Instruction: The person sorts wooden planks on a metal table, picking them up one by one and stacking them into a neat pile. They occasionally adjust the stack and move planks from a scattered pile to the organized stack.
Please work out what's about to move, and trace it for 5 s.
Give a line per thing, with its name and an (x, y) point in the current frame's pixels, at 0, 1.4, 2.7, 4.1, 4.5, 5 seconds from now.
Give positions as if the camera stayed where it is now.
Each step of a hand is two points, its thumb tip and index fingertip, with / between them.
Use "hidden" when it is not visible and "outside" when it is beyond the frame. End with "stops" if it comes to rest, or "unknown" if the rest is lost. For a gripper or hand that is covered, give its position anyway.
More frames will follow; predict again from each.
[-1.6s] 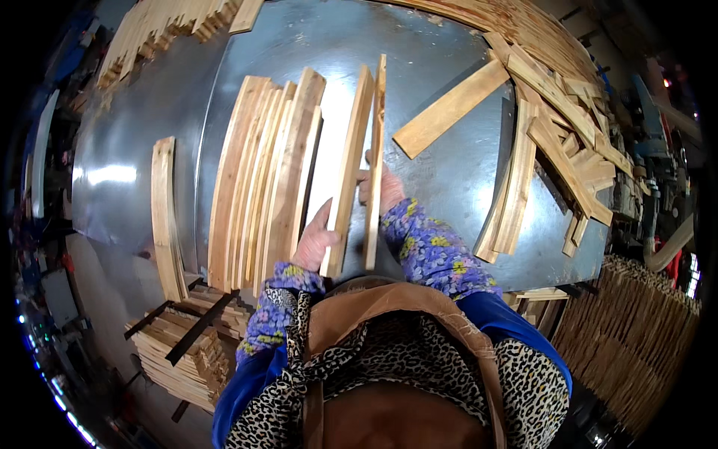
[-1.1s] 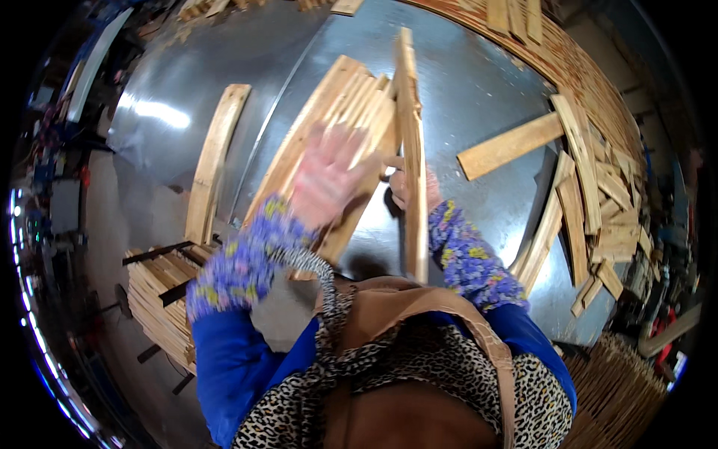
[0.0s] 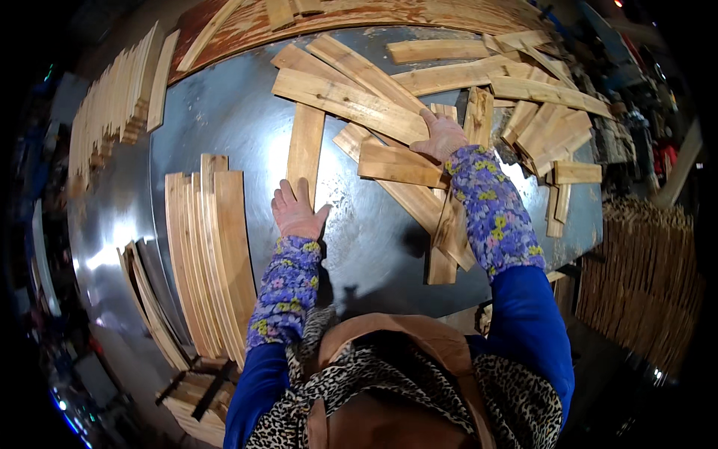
wide golden plank: (305, 146) (220, 222) (284, 209) (272, 253) (272, 253) (267, 237)
reddish wooden plank: (325, 76) (325, 76) (325, 76) (234, 138) (286, 212) (294, 252)
pale wooden plank: (350, 103) (328, 119) (257, 100) (131, 283) (131, 294) (151, 323)
left hand: (323, 207)/(298, 179) (239, 269)/(255, 251) (270, 264)/(266, 263) (152, 313)/(144, 307) (163, 319)/(142, 317) (291, 293)/(265, 266)
right hand: (418, 147)/(426, 113) (271, 272)/(268, 270) (321, 95)/(306, 67) (300, 167)/(307, 124) (336, 252)/(334, 244) (322, 286)/(325, 260)

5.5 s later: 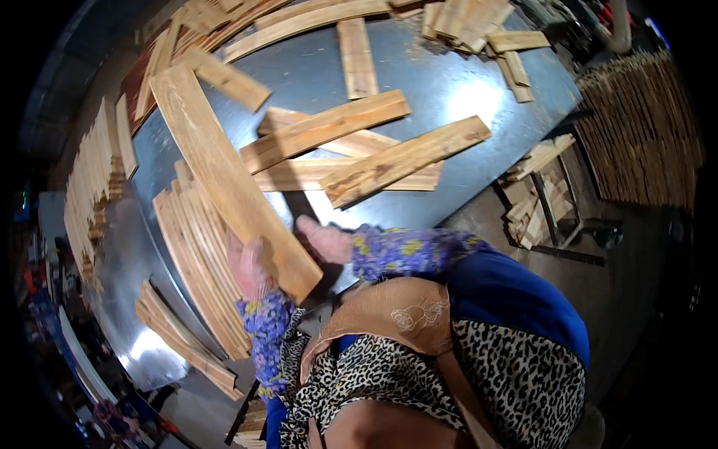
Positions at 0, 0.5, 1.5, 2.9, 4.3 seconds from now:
wide golden plank: (224, 180) (568, 156) hidden hidden hidden
plank with dark knots: (406, 159) (349, 163) (211, 186) (152, 249) (165, 171)
orange-toned plank: (325, 130) (325, 130) (325, 130) (262, 133) hidden
left hand: (262, 238)/(246, 211) (298, 222)/(277, 184) (245, 275)/(219, 273) (176, 274)/(188, 263) (193, 215)/(205, 200)
right hand: (290, 238)/(283, 253) (529, 194)/(531, 194) (440, 252)/(437, 246) (268, 152)/(265, 115) (225, 245)/(226, 229)

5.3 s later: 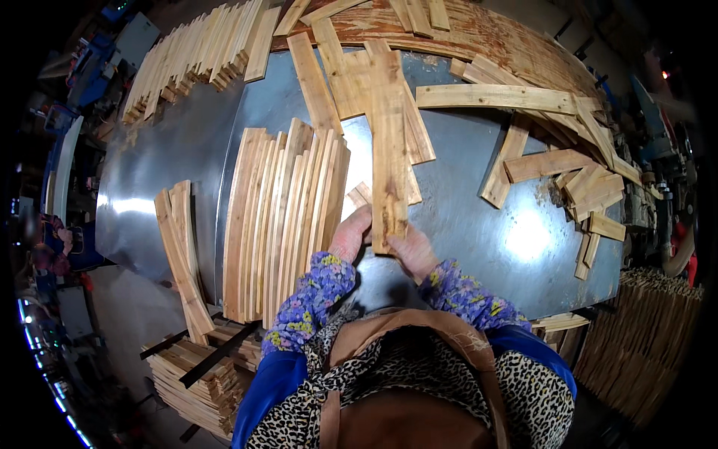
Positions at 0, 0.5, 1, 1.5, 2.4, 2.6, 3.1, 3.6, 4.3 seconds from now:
plank with dark knots: (389, 152) (392, 130) (377, 132) (331, 142) (281, 195) hidden hidden hidden hidden
plank with center stripe: (365, 199) (365, 199) (365, 199) (365, 199) (365, 199) (365, 199) (365, 199) (365, 199) (398, 218)
light brown plank: (316, 88) (316, 88) (316, 88) (316, 88) (316, 88) (316, 88) (278, 83) (281, 137) (205, 227)
yellowish knotted plank: (337, 67) (337, 67) (337, 67) (337, 67) (337, 67) (337, 67) (333, 66) (360, 127) (289, 227)
pinkish streaked plank: (413, 112) (413, 112) (413, 112) (355, 93) (255, 165) hidden hidden hidden hidden
left hand: (373, 212)/(382, 208) (375, 226)/(370, 217) (370, 202)/(375, 199) (340, 227)/(335, 220) (283, 261)/(277, 246) (277, 132)/(267, 123) (286, 99)/(267, 90) (289, 198)/(284, 183) (215, 261)/(213, 254)
right hand: (390, 232)/(388, 220) (394, 150)/(412, 125) (389, 199)/(388, 185) (351, 153)/(370, 129) (307, 266)/(308, 254) (314, 128)/(326, 121) (352, 97)/(370, 81) (388, 152)/(375, 160) (402, 254)/(412, 222)

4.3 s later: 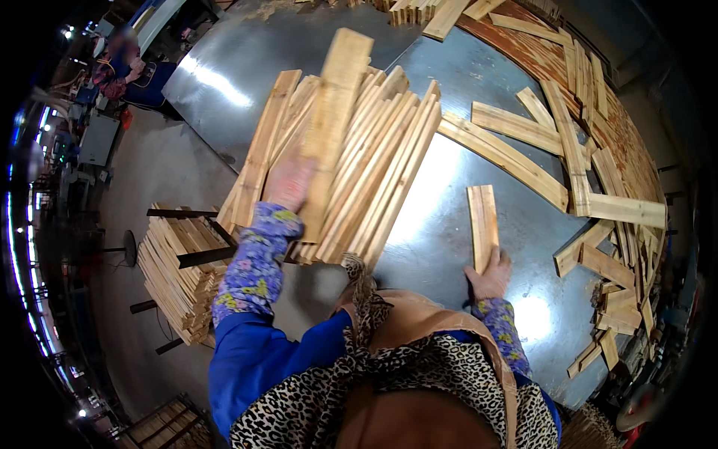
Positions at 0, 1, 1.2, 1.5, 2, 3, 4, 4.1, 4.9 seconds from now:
plank with center stripe: (484, 230) (416, 154) (414, 152) (417, 151) (417, 151) hidden hidden hidden hidden
light brown plank: (331, 129) (263, 143) (263, 143) (263, 143) hidden hidden hidden hidden hidden
pale grooved plank: (501, 157) (501, 157) (490, 160) (503, 221) (499, 197) (537, 147) (533, 170) stops
long pale plank: (567, 140) (567, 140) (567, 140) (567, 140) (567, 140) (601, 168) (522, 215) (519, 211) (471, 190)
narrow knotted plank: hidden hidden hidden hidden hidden (616, 221) (616, 221) (616, 221) (567, 203)
left hand: (313, 165)/(310, 159) (395, 211)/(405, 189) (391, 211)/(399, 190) (411, 211)/(413, 185) (493, 150)/(494, 152) (498, 158)/(501, 172) (469, 269)/(481, 236) (469, 264)/(481, 233) (463, 194)/(446, 184)
right hand: (469, 261)/(494, 240) (499, 182)/(506, 157) (530, 202)/(537, 173) (510, 270)/(518, 263) (485, 261)/(483, 254) (570, 196)/(593, 199) (538, 221)/(547, 207) (569, 228)/(580, 211) (541, 194)/(518, 195)

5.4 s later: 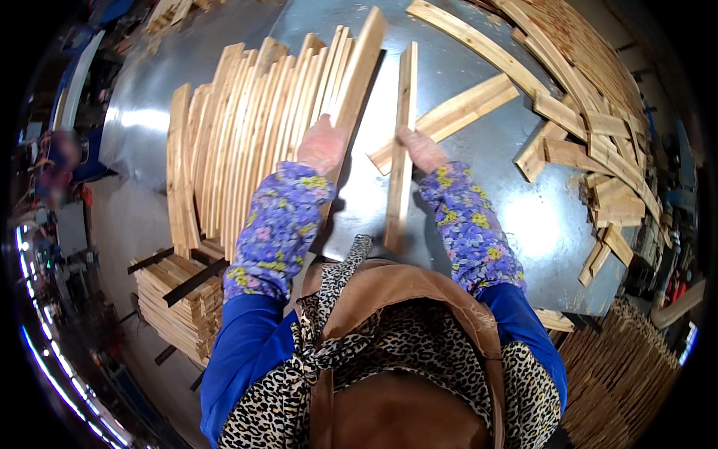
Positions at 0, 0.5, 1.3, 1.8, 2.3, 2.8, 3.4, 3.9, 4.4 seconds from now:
long pale plank: (350, 107) (190, 157) hidden hidden hidden hidden hidden hidden hidden
yellow plank with small knots: (480, 47) (480, 47) (480, 47) (480, 47) (480, 47) (446, 62) (449, 140) (479, 177) (437, 182)
narrow knotted plank: (402, 146) (286, 150) hidden hidden hidden hidden hidden hidden hidden
golden wooden plank: (449, 118) (449, 118) (423, 137) (366, 101) (366, 101) hidden hidden hidden hidden
brown knotted plank: hidden hidden hidden (502, 93) (489, 106) (375, 137) (365, 146) (365, 146) (365, 131)
grainy wooden plank: (578, 126) (578, 126) (578, 126) (578, 126) (473, 38) (457, 58) (423, 136) (417, 167) (343, 132)
left hand: (334, 135)/(326, 127) (193, 152)/(176, 148) (214, 146)/(190, 133) (424, 114)/(411, 86) (461, 135)/(461, 104) (369, 218)/(345, 190) (416, 196)/(413, 182) (391, 208)/(414, 210) (372, 245)/(367, 232)
right hand: (395, 133)/(396, 136) (325, 149)/(355, 129) (405, 123)/(443, 113) (427, 132)/(422, 117) (514, 74)/(518, 51) (482, 102)/(490, 77) (437, 166)/(456, 149) (474, 217)/(473, 193) (434, 212)/(445, 191)

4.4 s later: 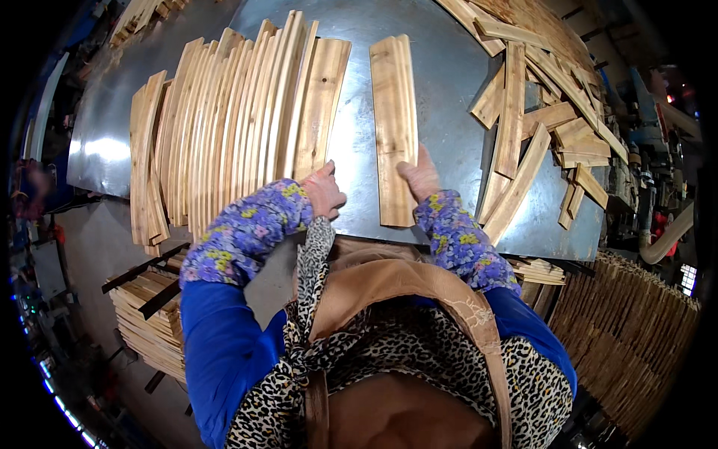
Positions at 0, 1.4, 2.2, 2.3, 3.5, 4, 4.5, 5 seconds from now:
bundle of stacked wooden planks: (230, 129) (307, 119) (308, 16) outside (279, 131) (270, 123) stops
light cream plank: hidden hidden hidden hidden (453, 16) (453, 16) outside (402, 52)
left hand: (342, 212)/(334, 201) (254, 196)/(252, 193) (172, 40)/(212, 18) (153, 13)/outside (237, 144)/(220, 125) (335, 189)/(314, 163) (291, 178)/(296, 178) (347, 184)/(341, 157)
right hand: (398, 164)/(406, 146) (373, 71)/(368, 86) outside outside (351, 136)/(342, 133) (349, 94)/(364, 89) (398, 28)/(412, 12) (423, 127)/(419, 106)

